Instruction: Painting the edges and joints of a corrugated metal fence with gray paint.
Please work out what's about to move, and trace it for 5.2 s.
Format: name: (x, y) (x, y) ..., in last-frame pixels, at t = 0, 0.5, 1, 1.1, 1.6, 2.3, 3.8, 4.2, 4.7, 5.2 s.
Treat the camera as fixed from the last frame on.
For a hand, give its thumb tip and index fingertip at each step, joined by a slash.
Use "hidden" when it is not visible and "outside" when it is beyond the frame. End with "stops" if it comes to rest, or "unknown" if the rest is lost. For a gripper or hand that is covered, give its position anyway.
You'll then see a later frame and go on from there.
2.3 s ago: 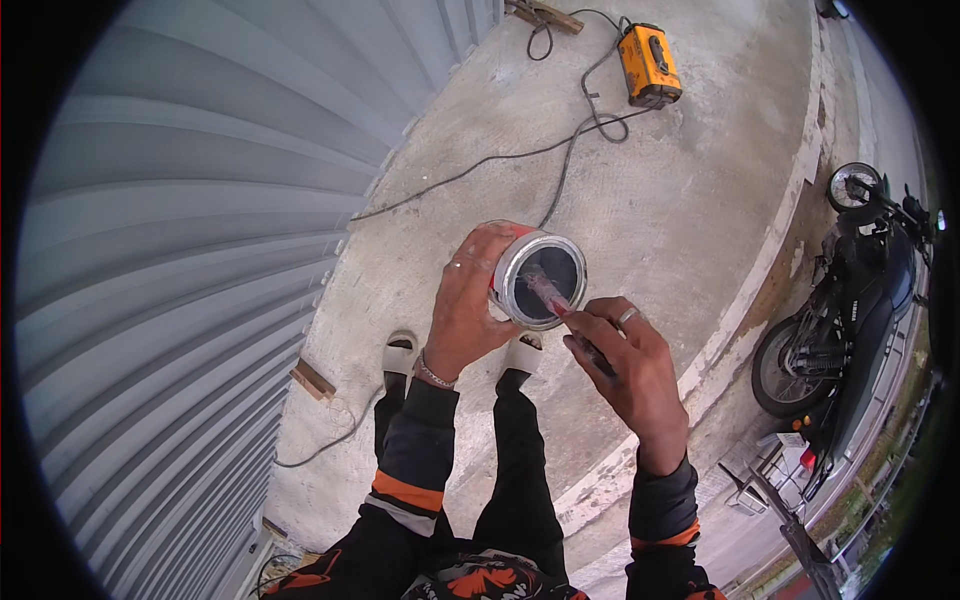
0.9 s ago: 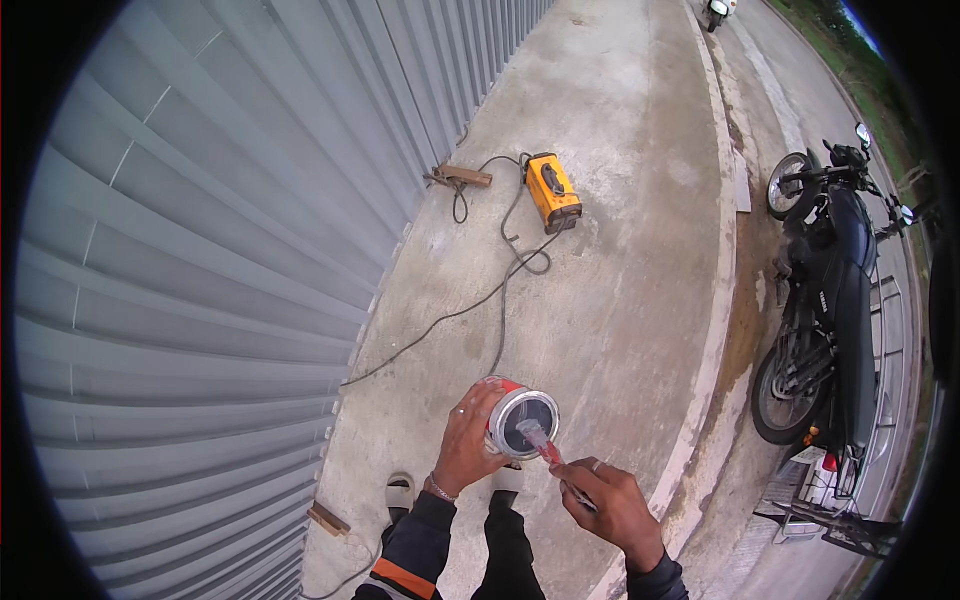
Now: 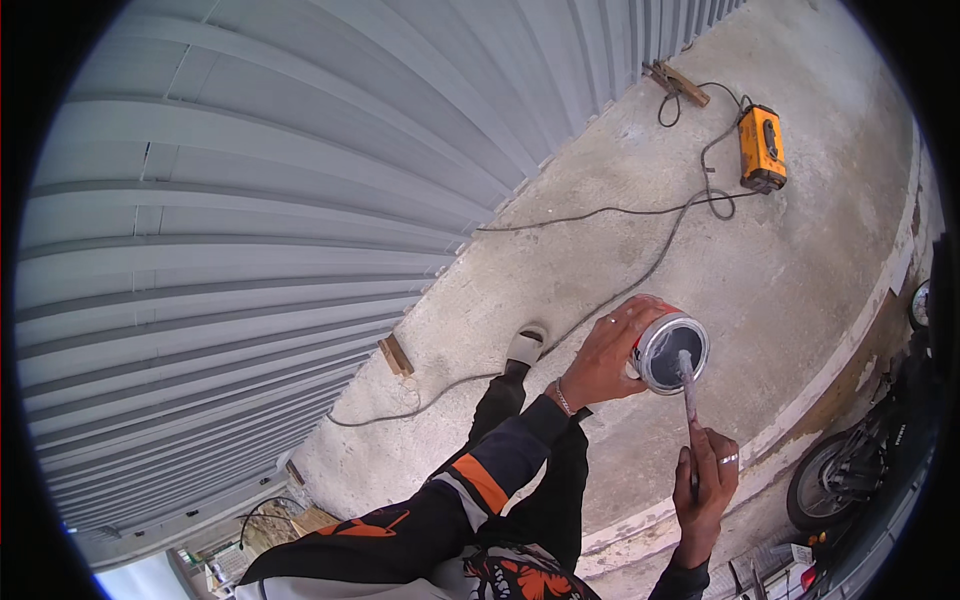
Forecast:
open can of gray paint: (669, 351) (608, 266) (532, 245) (526, 250) (509, 258) (457, 264) (476, 258) (467, 260) (467, 260) (485, 243)
red-handled paintbrush: (691, 408) (642, 311) (625, 246) (613, 240) (542, 221) (522, 241) (546, 208) (515, 212) (516, 210) (541, 208)
left hand: (653, 380)/(661, 306) (609, 302)/(592, 230) (552, 265)/(504, 228) (540, 271)/(497, 236) (519, 280)/(481, 248) (482, 276)/(442, 267) (497, 274)/(447, 259) (489, 275)/(441, 262) (488, 273)/(441, 262) (501, 263)/(455, 246)
right hand: (685, 453)/(692, 423) (643, 352)/(644, 325) (643, 268)/(633, 252) (624, 259)/(619, 247) (546, 241)/(541, 228) (521, 254)/(517, 238) (546, 219)/(543, 205) (516, 228)/(512, 215) (511, 226)/(515, 213) (532, 229)/(534, 214)

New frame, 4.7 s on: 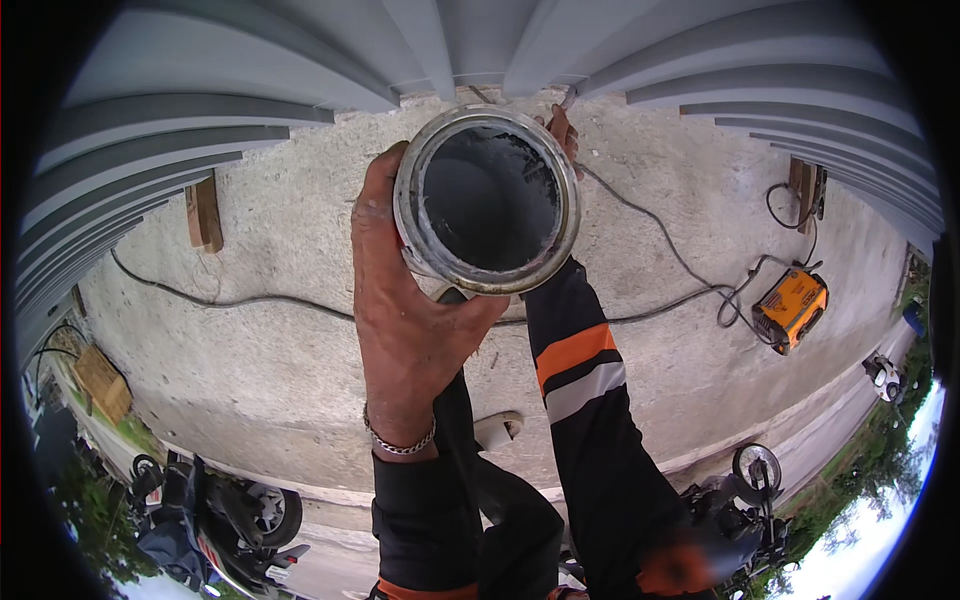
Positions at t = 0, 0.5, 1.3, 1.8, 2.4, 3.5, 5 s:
open can of gray paint: (486, 201) (559, 193) (599, 185) (606, 180) (623, 188) (770, 272) (772, 210)
red-handled paintbrush: (564, 108) (602, 142) (659, 126) (676, 122) (664, 119) (719, 309) (739, 143)
left hand: (510, 270)/(403, 152) (557, 266)/(479, 135) (597, 251)/(552, 111) (610, 251)/(558, 107) (627, 262)/(582, 107) (760, 326)/(769, 212) (759, 252)/(771, 148)
right hand: (535, 123)/(554, 109) (562, 155)/(581, 137) (645, 133)/(660, 121) (655, 126)/(671, 117) (646, 124)/(664, 115) (708, 319)/(722, 302) (726, 145)/(737, 141)

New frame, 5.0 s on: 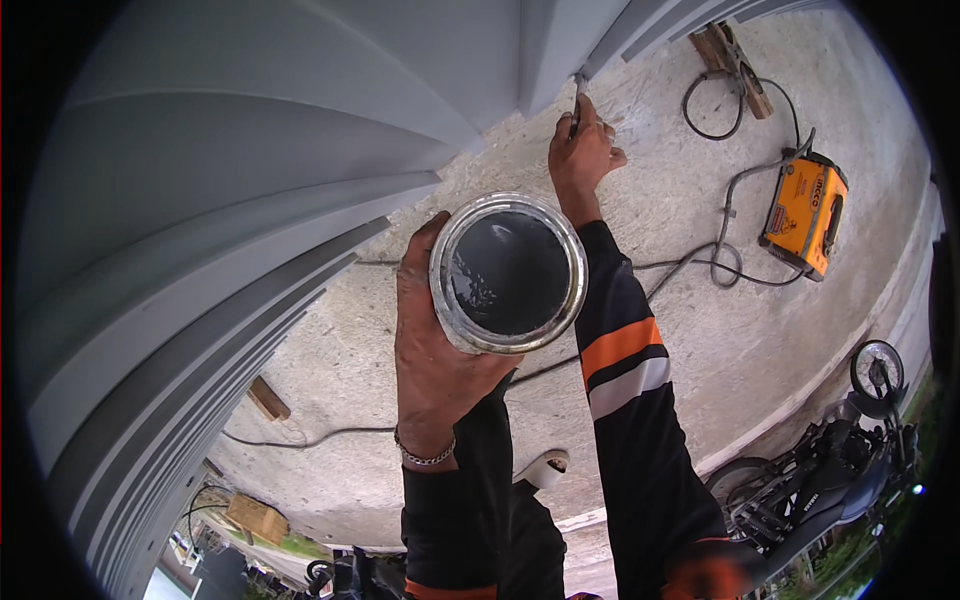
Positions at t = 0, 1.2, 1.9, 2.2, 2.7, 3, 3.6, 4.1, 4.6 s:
open can of gray paint: (509, 273) (530, 243) (544, 228) (551, 229) (570, 217) (574, 204) (622, 183) (681, 301) (852, 262)
red-handled paintbrush: (578, 103) (606, 91) (616, 103) (619, 90) (605, 91) (628, 114) (670, 77) (706, 384) (832, 255)
left hand: (533, 324)/(439, 221) (562, 302)/(469, 186) (570, 286)/(485, 167) (578, 288)/(488, 165) (603, 286)/(511, 154) (605, 273)/(526, 138) (636, 248)/(584, 117) (684, 358)/(663, 224) (853, 326)/(844, 205)
right hand: (563, 122)/(576, 102) (597, 107)/(608, 84) (609, 117)/(610, 96) (610, 102)/(618, 87) (599, 104)/(606, 87) (611, 122)/(624, 104) (658, 89)/(671, 72) (697, 404)/(704, 384) (836, 270)/(830, 250)

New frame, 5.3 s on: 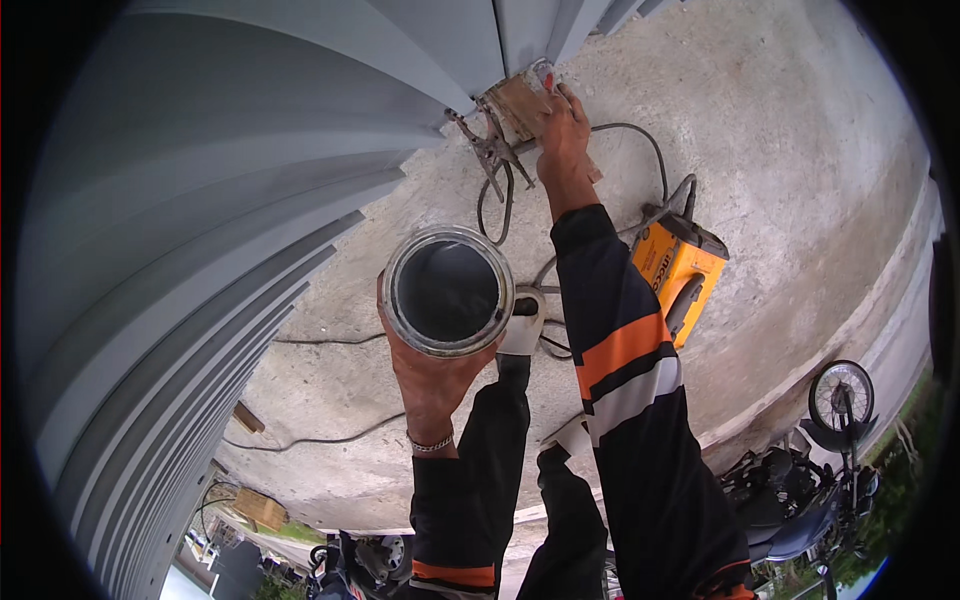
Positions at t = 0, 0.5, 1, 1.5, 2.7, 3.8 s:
open can of gray paint: (447, 291) (478, 294) (487, 292) (530, 288) (896, 423) hidden
red-handled paintbrush: (550, 85) (554, 87) (539, 86) (685, 255) (887, 410) hidden
left hand: (498, 338)/(399, 278) (519, 340)/(428, 279) (527, 337)/(435, 274) (567, 331)/(482, 255) (874, 457)/(912, 390) unknown
right hand: (552, 96)/(551, 86) (561, 97)/(560, 82) (563, 95)/(552, 85) (714, 286)/(692, 259) (895, 427)/(885, 410) unknown

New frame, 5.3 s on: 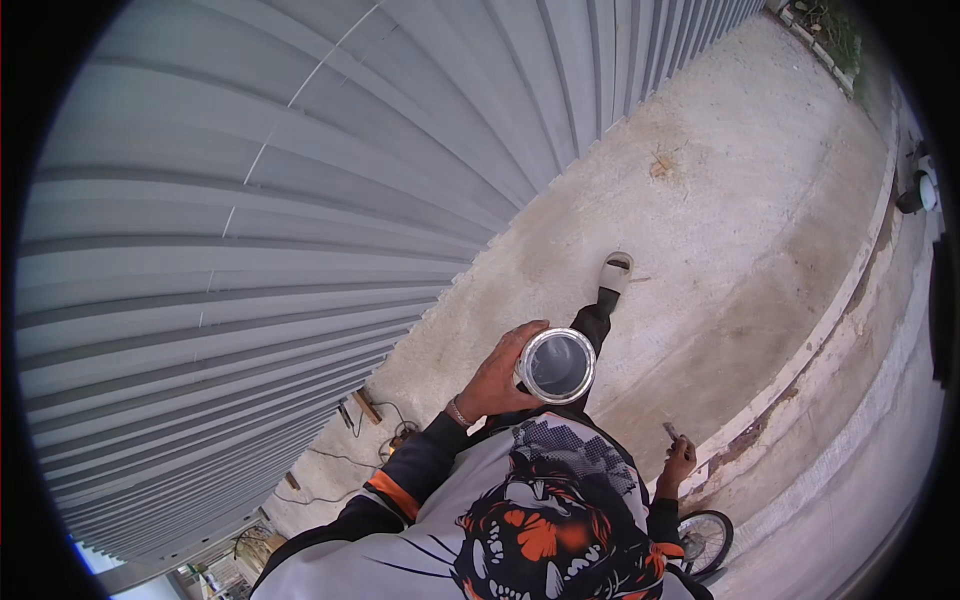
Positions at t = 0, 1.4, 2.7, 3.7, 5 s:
open can of gray paint: (557, 366) (817, 95) hidden hidden hidden
red-handled paintbrush: (677, 438) (859, 253) (893, 171) hidden hidden
left hand: (548, 400)/(545, 324) (825, 121)/(806, 72) unknown
right hand: (685, 437)/(680, 434) (862, 251)/(858, 251) (895, 166)/(890, 170) unknown

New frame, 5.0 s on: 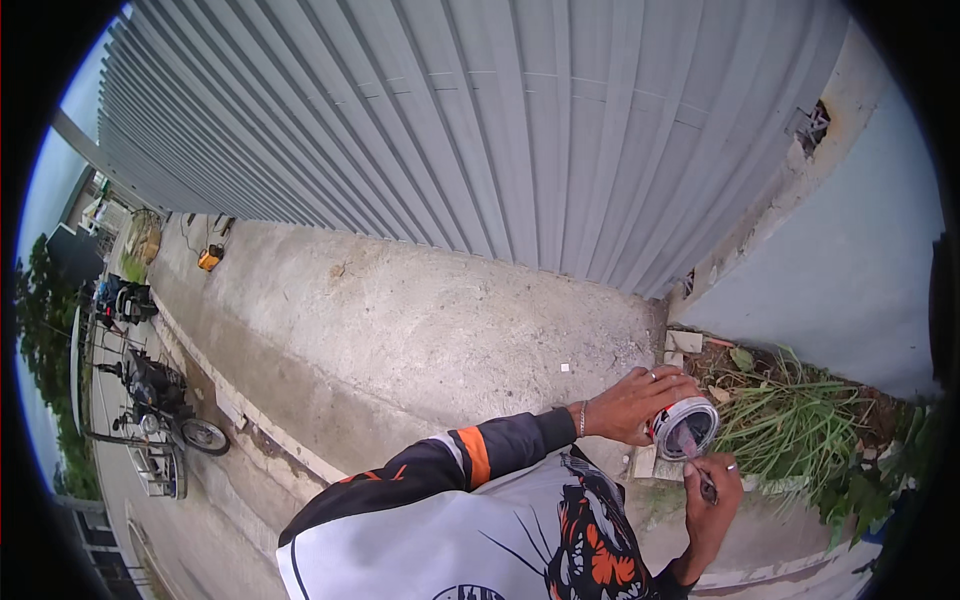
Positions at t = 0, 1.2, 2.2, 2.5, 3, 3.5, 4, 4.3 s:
open can of gray paint: (684, 427) (719, 440) (672, 382) (649, 377) (629, 362) (620, 339) (620, 331) (623, 329)
red-handled paintbrush: (696, 462) (741, 479) (683, 414) (656, 403) (645, 392) (645, 321) (648, 311) (645, 311)
left hand: (653, 441)/(698, 391) (698, 464)/(717, 412) (669, 404)/(675, 360) (646, 396)/(646, 352) (632, 381)/(624, 342) (628, 359)/(611, 322) (628, 350)/(607, 315) (631, 350)/(612, 313)
right hand: (685, 474)/(696, 464) (743, 501)/(742, 490) (681, 439)/(681, 420) (651, 429)/(656, 410) (640, 411)/(644, 394) (641, 333)/(644, 321) (643, 325)/(643, 312) (642, 323)/(642, 310)

